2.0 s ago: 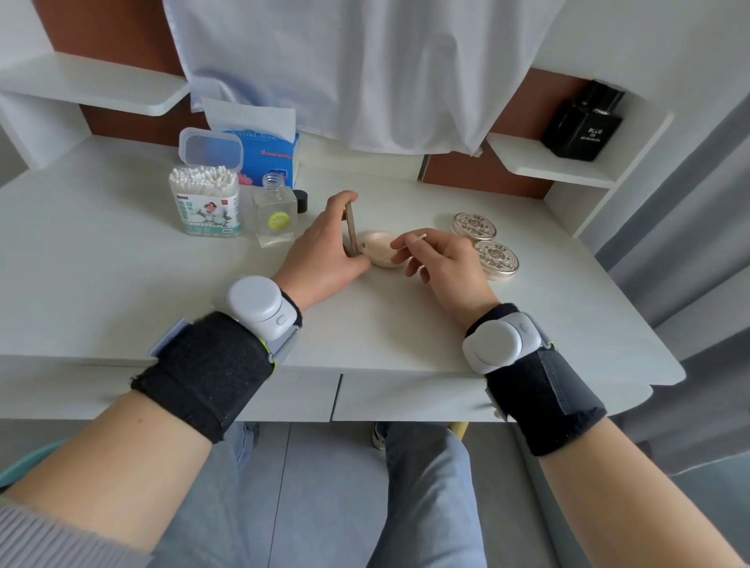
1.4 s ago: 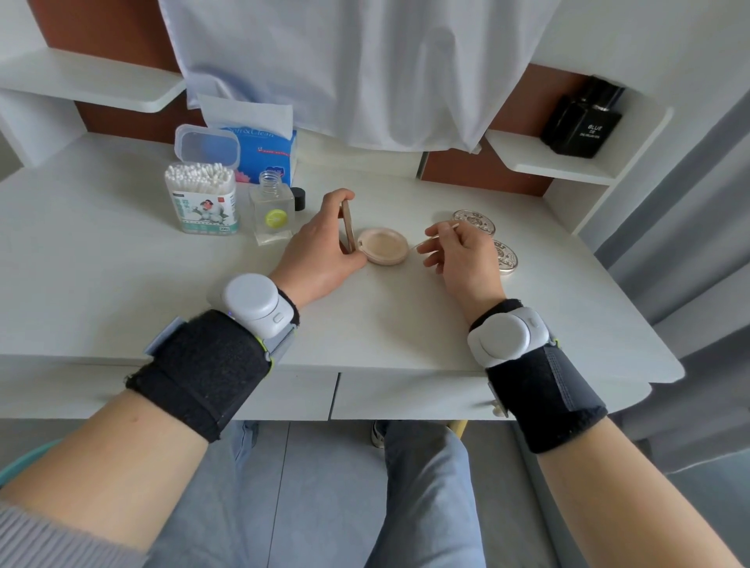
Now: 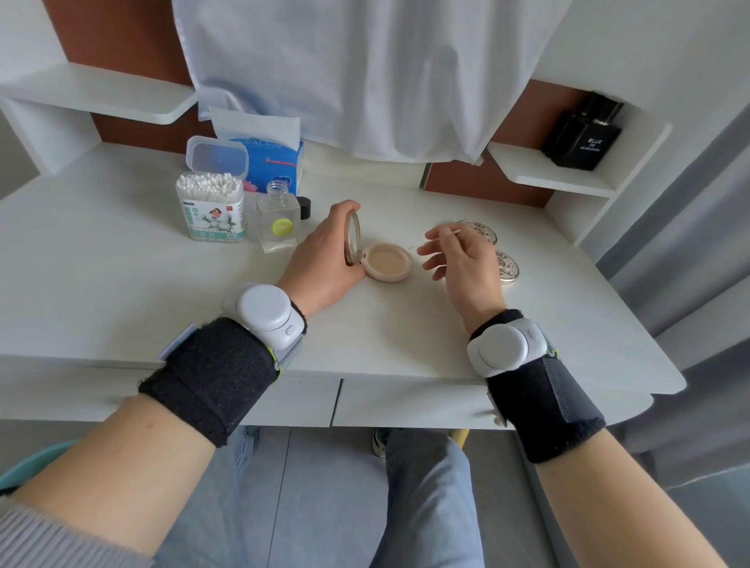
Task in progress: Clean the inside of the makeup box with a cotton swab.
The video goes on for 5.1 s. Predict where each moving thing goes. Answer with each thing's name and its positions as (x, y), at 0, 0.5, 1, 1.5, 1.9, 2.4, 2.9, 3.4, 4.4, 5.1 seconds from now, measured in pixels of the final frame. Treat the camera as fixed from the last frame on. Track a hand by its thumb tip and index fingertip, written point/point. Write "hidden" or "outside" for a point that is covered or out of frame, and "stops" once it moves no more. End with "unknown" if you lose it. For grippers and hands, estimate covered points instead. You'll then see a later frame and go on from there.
round beige makeup compact with mirror: (375, 255) (378, 252) (368, 256) (366, 258) (352, 257) (332, 253) (331, 253) (339, 255) (350, 257) (349, 257)
cotton swab: (443, 237) (418, 236) (416, 256) (411, 220) (347, 178) (284, 164) (276, 174) (281, 173) (363, 229) (361, 233)
left hand: (359, 261)/(358, 201) (378, 248)/(354, 211) (367, 267)/(334, 228) (366, 276)/(327, 236) (365, 270)/(325, 237) (354, 263)/(323, 234) (354, 262)/(323, 226) (356, 265)/(330, 232) (362, 270)/(327, 228) (362, 271)/(328, 229)
right hand: (445, 233)/(429, 240) (419, 243)/(407, 234) (401, 261)/(403, 244) (427, 231)/(410, 226) (356, 198)/(342, 185) (283, 165)/(277, 169) (279, 179)/(272, 179) (285, 168)/(279, 170) (366, 230)/(363, 229) (365, 234)/(360, 231)

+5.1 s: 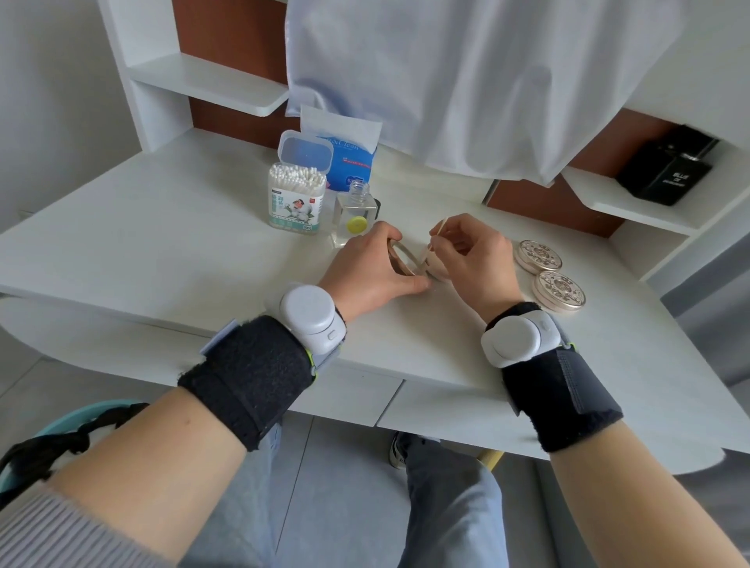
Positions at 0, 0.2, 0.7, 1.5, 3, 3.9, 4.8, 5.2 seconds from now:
cotton swab: (435, 239) (434, 240) (423, 229) (436, 254) (425, 255) (424, 258) (428, 254) (433, 252)
right hand: (437, 241)/(436, 237) (436, 241)/(436, 237) (420, 227)/(421, 221) (435, 258)/(440, 255) (432, 251)/(431, 247) (434, 253)/(427, 248) (435, 247)/(432, 245) (435, 253)/(433, 248)

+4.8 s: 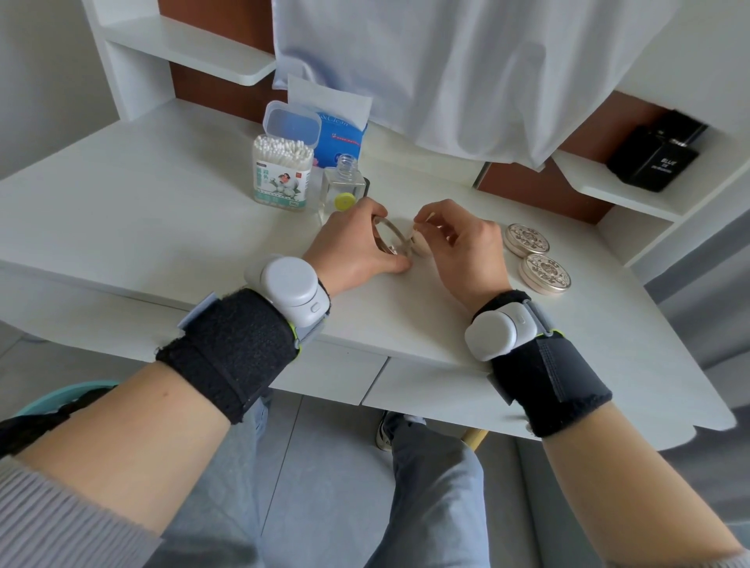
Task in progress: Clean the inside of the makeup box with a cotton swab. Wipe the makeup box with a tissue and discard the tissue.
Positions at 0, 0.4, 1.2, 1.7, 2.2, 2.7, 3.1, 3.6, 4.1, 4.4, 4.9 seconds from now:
round beige makeup compact with mirror: (402, 238) (402, 239) (416, 242) (395, 249) (395, 249) (395, 249) (395, 249) (415, 235) (407, 228) (412, 227) (419, 230)
cotton swab: (416, 233) (421, 231) (463, 220) (233, 224) outside hidden hidden hidden hidden hidden hidden
white tissue: (329, 102) (329, 102) (329, 102) (329, 102) (329, 102) (329, 102) (329, 102) (329, 102) (329, 102) (322, 87) (360, 57)
blue tissue pack: (334, 141) (334, 141) (334, 141) (334, 141) (334, 141) (334, 141) (334, 141) (334, 141) (334, 141) (334, 141) (351, 145)
left hand: (412, 258)/(385, 208) (413, 260)/(386, 209) (412, 250)/(389, 199) (193, 216)/(200, 203) outside outside (331, 218)/(326, 204) (395, 235)/(386, 200) (379, 219)/(383, 186) (379, 221)/(384, 184) (383, 218)/(388, 183)
right hand: (423, 225)/(420, 223) (423, 232)/(422, 226) (457, 223)/(471, 221) (227, 220)/(237, 217) outside (50, 243)/(27, 226) (411, 227)/(403, 195) (422, 248)/(448, 225) (385, 132)/(390, 122) (348, 75)/(344, 81) outside

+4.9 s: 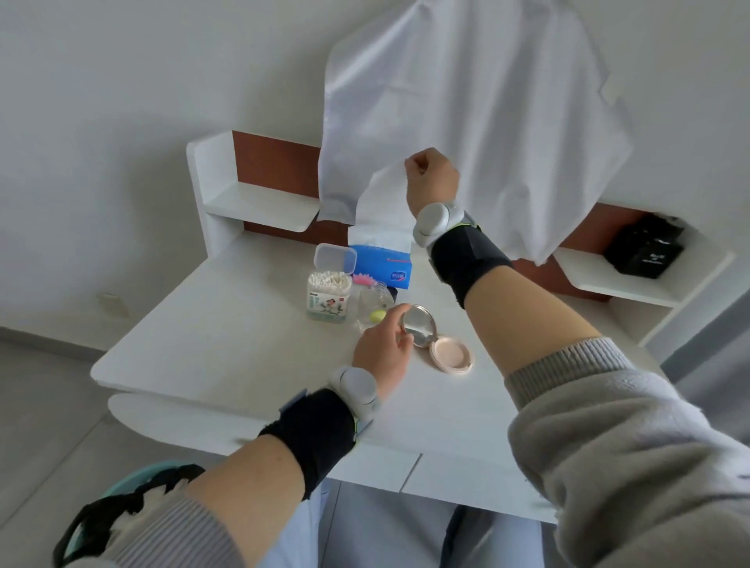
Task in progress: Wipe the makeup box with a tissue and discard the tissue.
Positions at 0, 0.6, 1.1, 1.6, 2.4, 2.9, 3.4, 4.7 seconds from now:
round beige makeup compact with mirror: (437, 343) (447, 354) (467, 369) stops
white tissue: (383, 207) (438, 264) (494, 289) (470, 301) (478, 329) (479, 320) (462, 335) (462, 313)
left hand: (408, 328)/(410, 299) (426, 326)/(411, 301) (476, 316)/(473, 309) (456, 313)/(469, 300) (449, 316)/(468, 317) (463, 322)/(450, 314) (465, 316)/(448, 334) (450, 314)/(453, 310)
right hand: (416, 163)/(410, 166) (475, 221)/(475, 228) (513, 261)/(518, 269) (490, 298)/(477, 305) (502, 322)/(501, 324) (490, 310)/(495, 312) (473, 323)/(474, 292) (469, 312)/(467, 312)

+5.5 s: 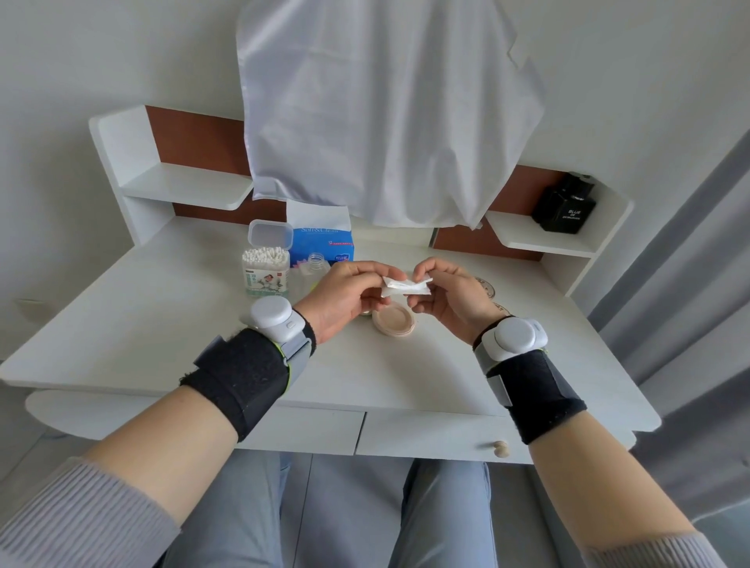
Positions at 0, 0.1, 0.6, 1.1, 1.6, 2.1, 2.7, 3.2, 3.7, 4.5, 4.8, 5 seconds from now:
round beige makeup compact with mirror: (389, 317) (389, 317) (389, 317) (389, 317) (391, 300) (380, 292) (360, 293) (364, 293) (364, 292) (359, 295) stops
white tissue: (405, 287) (404, 288) (401, 291) (421, 287) (432, 294) (418, 278) (405, 262) (419, 260) (408, 263) (380, 288) (387, 296) (397, 303)
left hand: (381, 283)/(404, 280) (378, 284)/(401, 284) (387, 294)/(396, 259) (352, 308)/(347, 323) (358, 282)/(366, 296) (365, 269)/(366, 284) (365, 278)/(390, 288) (375, 276)/(396, 288) (376, 279)/(397, 286) (365, 269)/(393, 291) stops
right hand: (422, 281)/(416, 283) (422, 282)/(414, 284) (394, 288)/(401, 282) (422, 285)/(422, 284) (430, 291)/(432, 287) (411, 277)/(422, 279) (405, 262)/(413, 260) (415, 264)/(414, 259) (413, 265)/(408, 259) (400, 280)/(375, 277) (405, 289)/(377, 294) (413, 294)/(387, 304)

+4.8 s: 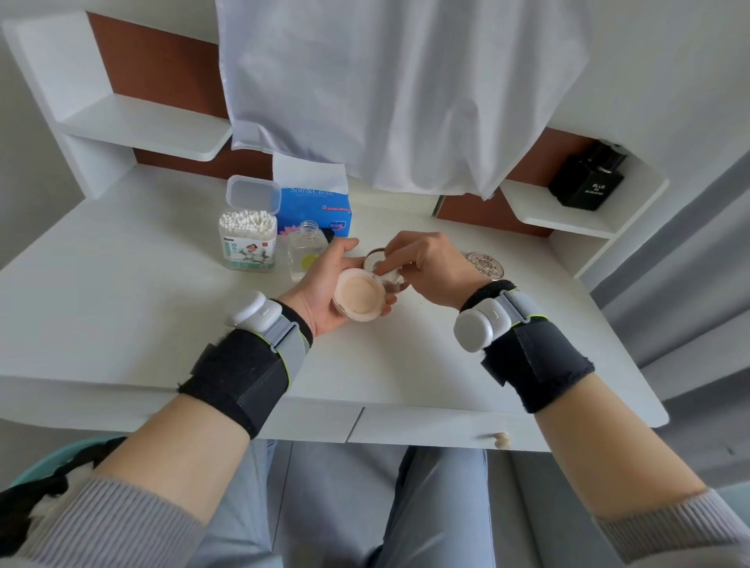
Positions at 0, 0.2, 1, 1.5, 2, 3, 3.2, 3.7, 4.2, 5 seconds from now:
white tissue: (389, 274) (400, 282) (392, 266) (423, 246) (408, 252) (415, 253) (393, 259) (400, 258) (404, 253) (412, 258)
left hand: (362, 241)/(396, 270) (361, 240)/(394, 268) (361, 237)/(397, 261) (365, 243)/(387, 257) (366, 233)/(392, 254) (362, 224)/(391, 260) (361, 223)/(391, 261) (357, 224)/(386, 257) (356, 222)/(387, 255) (351, 222)/(393, 246)
right hand: (410, 267)/(378, 272) (419, 273)/(390, 284) (412, 263)/(385, 266) (419, 241)/(417, 241) (408, 258)/(401, 248) (407, 262)/(415, 259) (391, 268)/(396, 265) (425, 257)/(411, 256) (400, 267)/(405, 263) (401, 260)/(409, 261)

